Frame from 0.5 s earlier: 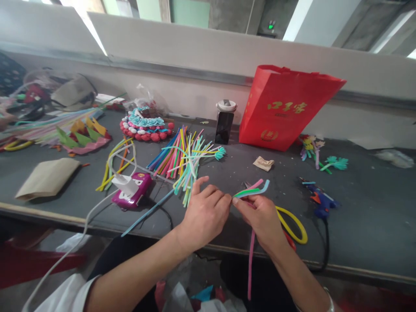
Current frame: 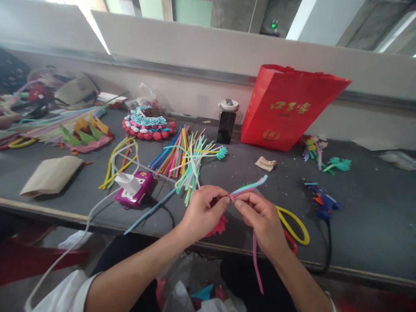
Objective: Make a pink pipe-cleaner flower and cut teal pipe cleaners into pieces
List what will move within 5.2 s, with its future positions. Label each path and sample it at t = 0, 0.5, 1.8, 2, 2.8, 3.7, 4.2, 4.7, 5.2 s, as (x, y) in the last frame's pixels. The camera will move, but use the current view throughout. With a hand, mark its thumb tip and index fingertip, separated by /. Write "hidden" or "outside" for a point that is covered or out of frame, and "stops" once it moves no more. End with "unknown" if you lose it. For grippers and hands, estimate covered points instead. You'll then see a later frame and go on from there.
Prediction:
pink pipe-cleaner flower bunch: (232, 198) (231, 201) (234, 211) (234, 205) (236, 216) (232, 200) (230, 201) (228, 202) (225, 202)
left hand: (231, 198)/(232, 206) (234, 200)/(233, 203) (236, 212)/(239, 216) (232, 204)/(232, 193) (237, 226)/(230, 233) (228, 202)/(231, 204) (223, 205)/(227, 210) (233, 199)/(233, 205) (230, 197)/(231, 203)
right hand: (235, 200)/(232, 204) (237, 204)/(234, 211) (240, 206)/(236, 209) (239, 197)/(239, 205) (236, 216)/(234, 218) (237, 205)/(236, 211) (231, 209)/(232, 220) (238, 205)/(238, 220) (236, 207)/(237, 222)

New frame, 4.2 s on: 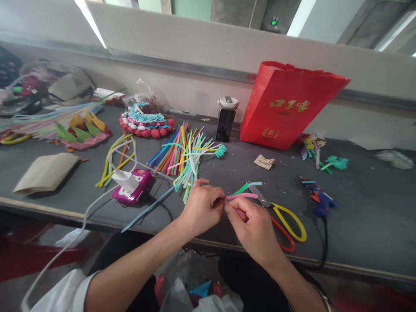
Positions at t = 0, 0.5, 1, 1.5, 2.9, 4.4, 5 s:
left hand: (222, 203)/(226, 208) (231, 197)/(232, 203) (229, 195)/(230, 201) (230, 196)/(230, 202) (233, 206)/(230, 209) (232, 203)/(231, 205) (230, 203)/(234, 205)
right hand: (230, 207)/(230, 218) (237, 203)/(237, 218) (235, 205)/(236, 220) (238, 204)/(240, 219) (238, 204)/(234, 205) (235, 202)/(232, 202) (233, 199)/(234, 200)

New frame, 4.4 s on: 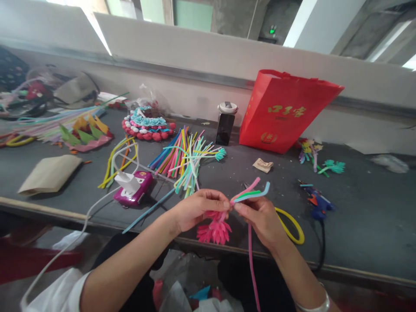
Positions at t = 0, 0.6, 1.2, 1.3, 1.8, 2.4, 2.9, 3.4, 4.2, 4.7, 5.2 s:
pink pipe-cleaner flower bunch: (229, 206) (232, 200) (233, 203) (233, 200) (232, 198) (228, 204) (232, 199) (232, 198) (231, 200) (228, 207) (230, 202)
left hand: (231, 205)/(230, 207) (230, 205)/(233, 207) (236, 209)/(233, 206) (235, 209)/(233, 201) (229, 202)/(233, 205) (232, 206)/(228, 211) (231, 208)/(231, 203) (231, 203)/(232, 209) (234, 205)/(232, 198) (233, 207)/(231, 213) (233, 207)/(231, 210)
right hand: (234, 204)/(232, 204) (233, 201)/(233, 202) (235, 203)/(237, 207) (234, 198)/(236, 204) (232, 200)/(233, 201) (231, 204)/(230, 207) (235, 195)/(238, 201) (234, 198)/(233, 202) (235, 197)/(235, 202) (232, 204)/(232, 207) (232, 200)/(231, 205)

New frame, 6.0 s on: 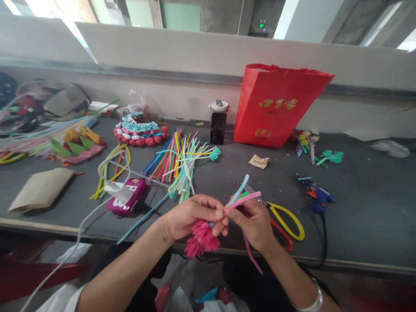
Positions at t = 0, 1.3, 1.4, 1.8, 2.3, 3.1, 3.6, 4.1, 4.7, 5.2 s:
pink pipe-cleaner flower bunch: (222, 215) (223, 202) (222, 202) (224, 202) (225, 201) (222, 208) (227, 205) (226, 204) (223, 225) (224, 203)
left hand: (225, 213)/(227, 222) (226, 203)/(224, 211) (225, 203)/(224, 209) (219, 205)/(221, 210) (221, 204)/(222, 209) (226, 212)/(222, 217) (228, 209)/(225, 219) (231, 213)/(230, 215) (230, 222)/(231, 230) (225, 207)/(225, 214)
right hand: (227, 209)/(226, 213) (228, 199)/(226, 203) (228, 200)/(226, 203) (226, 204)/(223, 206) (229, 207)/(221, 208) (224, 209)/(224, 209) (229, 206)/(230, 208) (229, 204)/(228, 205) (233, 216)/(234, 217) (226, 201)/(227, 206)

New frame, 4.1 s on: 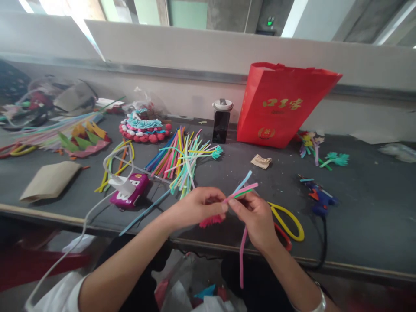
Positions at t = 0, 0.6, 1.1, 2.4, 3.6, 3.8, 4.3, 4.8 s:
pink pipe-cleaner flower bunch: (226, 201) (221, 221) (224, 201) (224, 201) (218, 201) (214, 214) (221, 193) (216, 205)
left hand: (230, 210)/(229, 212) (229, 218)/(229, 226) (224, 204)/(224, 211) (228, 205)/(227, 210) (221, 202)/(219, 212) (217, 208)/(220, 218) (221, 196)/(219, 205) (224, 199)/(223, 206)
right hand: (229, 201)/(228, 203) (232, 213)/(233, 215) (226, 199)/(227, 203) (229, 197)/(227, 200) (222, 195)/(223, 202) (225, 204)/(223, 206) (221, 193)/(223, 199) (225, 195)/(224, 199)

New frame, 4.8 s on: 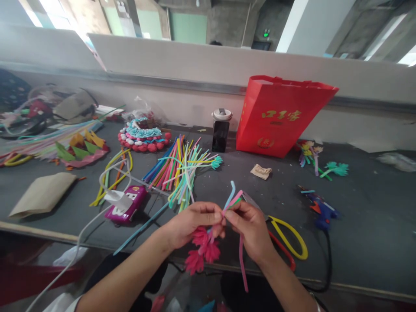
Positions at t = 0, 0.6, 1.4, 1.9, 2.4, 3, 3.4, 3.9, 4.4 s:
pink pipe-cleaner flower bunch: (217, 224) (215, 231) (215, 230) (237, 196) (224, 213) (208, 201) (226, 204) (223, 205) (231, 209)
left hand: (225, 218)/(225, 224) (224, 222)/(226, 231) (222, 215)/(227, 226) (219, 199)/(231, 220) (210, 191)/(229, 223) (216, 201)/(219, 203) (229, 216)/(228, 224) (222, 208)/(222, 210) (225, 210)/(225, 215)
right hand: (226, 212)/(225, 216) (228, 218)/(228, 220) (231, 212)/(233, 216) (245, 204)/(243, 200) (236, 225)/(225, 217) (217, 228)/(208, 224) (228, 208)/(229, 198) (231, 210)/(226, 205) (230, 208)/(227, 209)

